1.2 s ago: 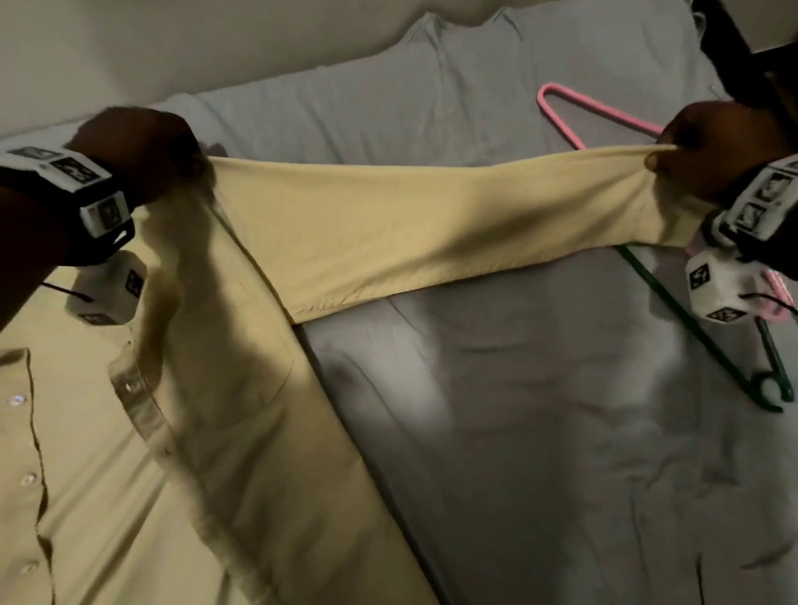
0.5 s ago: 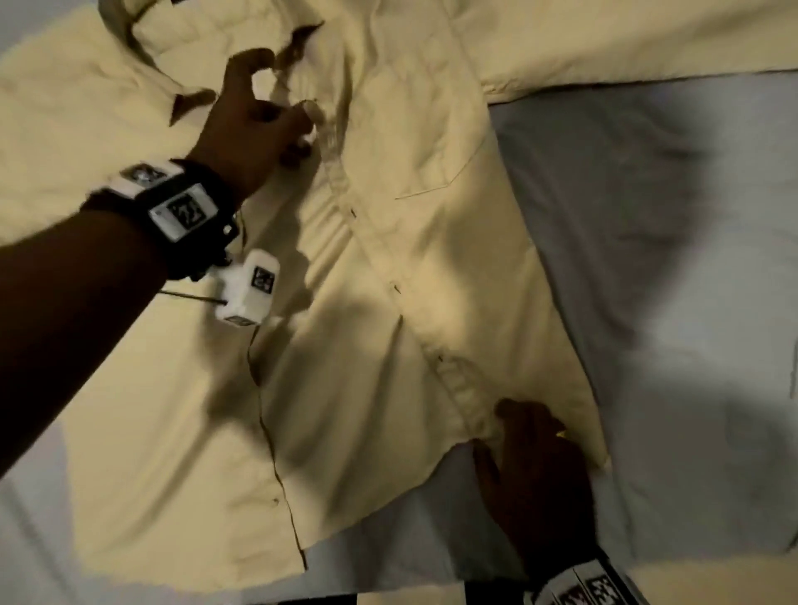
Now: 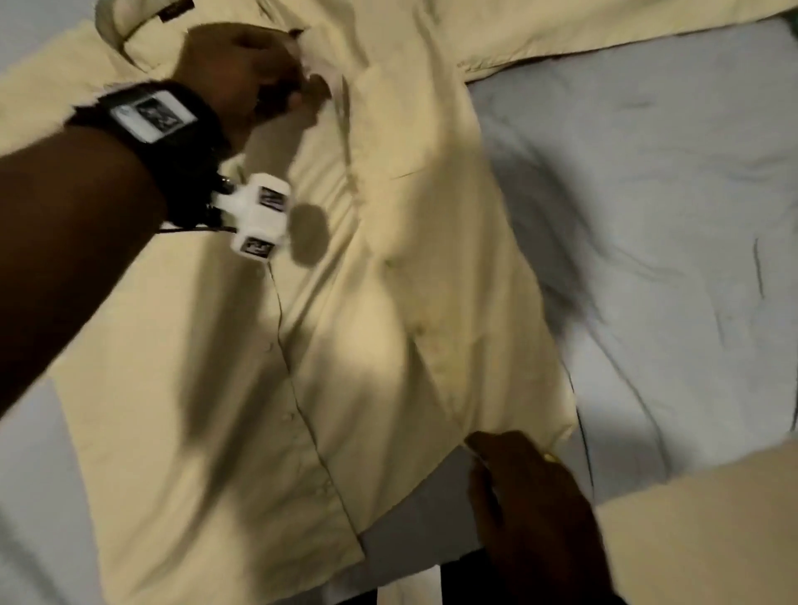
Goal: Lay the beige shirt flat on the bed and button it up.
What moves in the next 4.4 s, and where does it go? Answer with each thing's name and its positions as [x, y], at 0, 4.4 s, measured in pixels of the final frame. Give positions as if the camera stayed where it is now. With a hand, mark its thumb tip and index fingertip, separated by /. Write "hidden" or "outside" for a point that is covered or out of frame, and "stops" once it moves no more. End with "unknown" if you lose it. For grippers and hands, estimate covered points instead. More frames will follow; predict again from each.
beige long-sleeved shirt: [330, 287] [273, 317]
left hand: [295, 69]/[298, 66] [329, 512]/[328, 498]
right hand: [483, 462]/[470, 441] [504, 337]/[531, 353]

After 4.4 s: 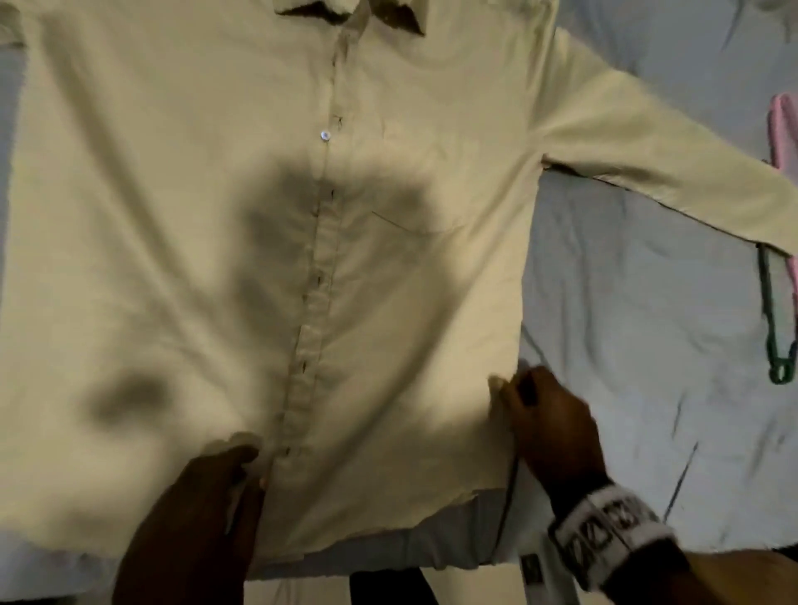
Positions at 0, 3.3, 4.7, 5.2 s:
beige long-sleeved shirt: [312, 256] [378, 217] [324, 194] [337, 176]
metal wire hanger: hidden [669, 144] outside outside
left hand: [265, 479]/[258, 464] [430, 120]/[410, 105] outside outside
right hand: [502, 381]/[517, 405] [781, 246]/[757, 239] outside outside

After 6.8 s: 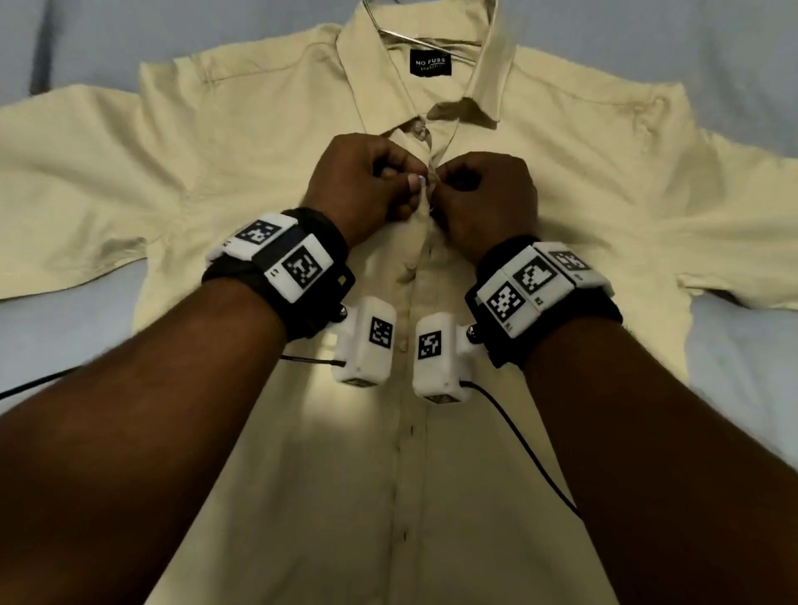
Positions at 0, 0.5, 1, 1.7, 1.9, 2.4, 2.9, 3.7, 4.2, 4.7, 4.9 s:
left hand: [411, 186]/[418, 186] [418, 191]/[418, 184] [417, 183]/[412, 180] [392, 208]/[394, 209] [400, 263]/[410, 249] [412, 259]/[408, 262] [406, 265]/[418, 276] [411, 261]/[412, 273] [408, 276]/[407, 268] [371, 293]/[377, 278] [376, 337]/[396, 323]
right hand: [426, 182]/[423, 188] [429, 182]/[419, 184] [428, 180]/[430, 201] [445, 187]/[457, 214] [413, 248]/[435, 252] [441, 241]/[441, 253] [424, 257]/[428, 260] [424, 260]/[415, 263] [418, 257]/[421, 271] [431, 262]/[447, 283] [396, 316]/[427, 316]

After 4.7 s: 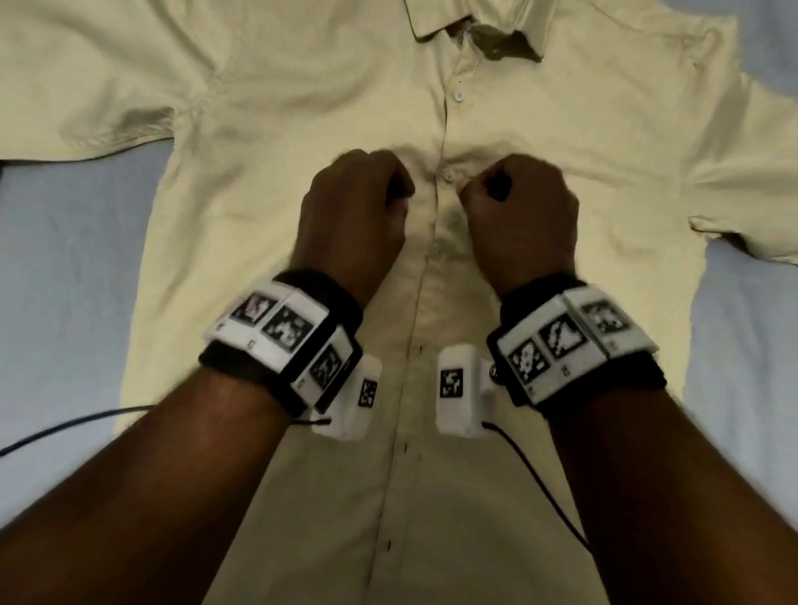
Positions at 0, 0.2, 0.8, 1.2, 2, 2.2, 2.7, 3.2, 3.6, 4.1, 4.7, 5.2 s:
beige long-sleeved shirt: [426, 268] [422, 276] [427, 314] [422, 307] [422, 309] [421, 300] [421, 284] [422, 282] [421, 286] [418, 285] [418, 286] [408, 310]
left hand: [401, 197]/[407, 184] [400, 245]/[420, 235] [436, 252]/[438, 246] [434, 248]/[438, 257] [442, 241]/[437, 260] [426, 250]/[432, 261] [376, 261]/[392, 239] [414, 357]/[424, 343] [408, 357]/[417, 353] [414, 361]/[417, 355] [415, 351]/[415, 342] [345, 396]/[359, 382]
right hand: [466, 170]/[479, 194] [424, 223]/[453, 230] [452, 246]/[463, 257] [442, 250]/[448, 259] [445, 262]/[432, 267] [437, 261]/[439, 272] [449, 260]/[453, 279] [440, 335]/[449, 350] [436, 353]/[435, 362] [424, 358]/[419, 354] [420, 349]/[422, 359] [396, 402]/[427, 413]

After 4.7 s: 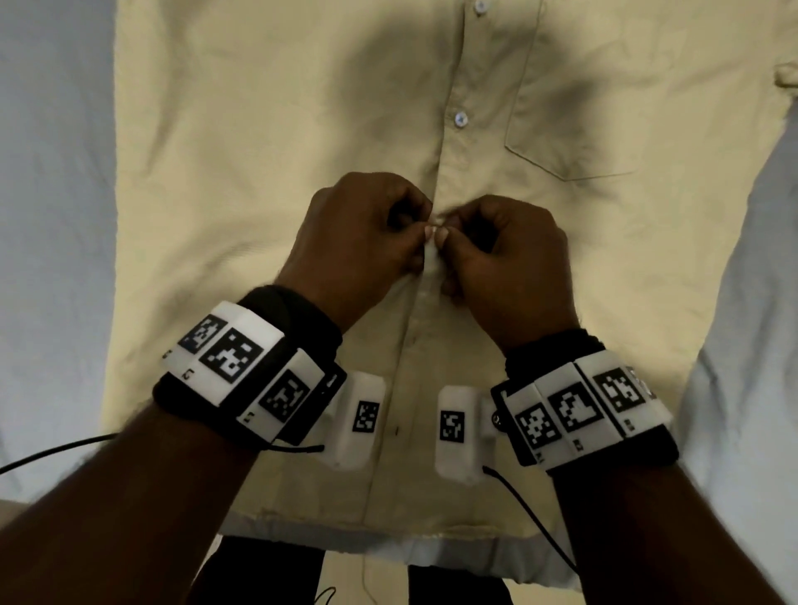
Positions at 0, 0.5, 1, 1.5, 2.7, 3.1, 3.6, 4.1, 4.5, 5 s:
beige long-sleeved shirt: [439, 143] [428, 165] [416, 215] [419, 222] [411, 239] [412, 245] [398, 318] [399, 327] [397, 335] [397, 341]
left hand: [432, 225]/[433, 214] [354, 271]/[370, 256] [416, 340]/[417, 331] [406, 345]/[411, 348] [408, 329]/[415, 306] [398, 367]/[389, 336] [378, 483]/[379, 464] [394, 435]/[399, 411] [397, 441]/[404, 434] [394, 438]/[396, 443]
right hand: [437, 222]/[440, 235] [410, 274]/[444, 289] [436, 333]/[445, 346] [418, 344]/[425, 357] [423, 331]/[417, 338] [441, 342]/[439, 339] [380, 422]/[393, 440] [430, 436]/[433, 446] [416, 444]/[424, 444] [408, 449]/[404, 445]

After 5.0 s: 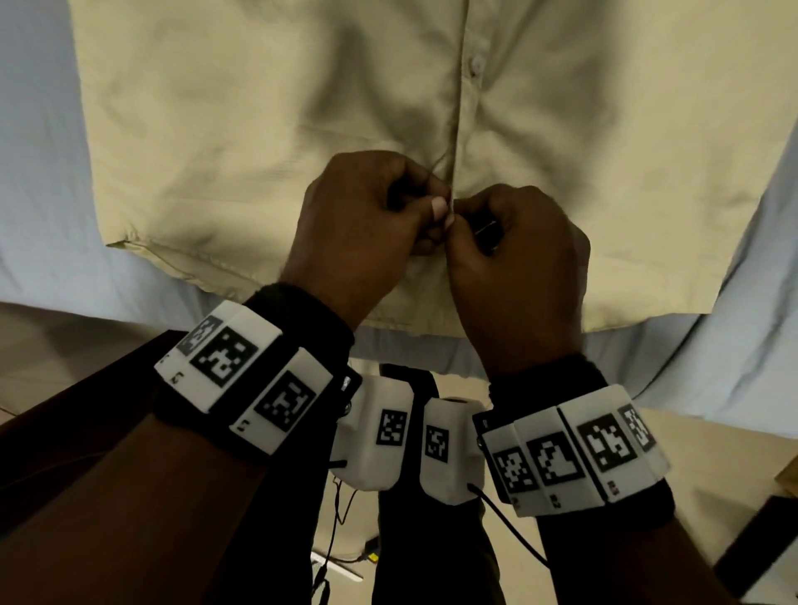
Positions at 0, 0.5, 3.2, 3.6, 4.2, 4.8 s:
beige long-sleeved shirt: [443, 69] [438, 78] outside outside hidden hidden
right hand: [458, 209]/[451, 213] [461, 207]/[449, 206] outside outside unknown

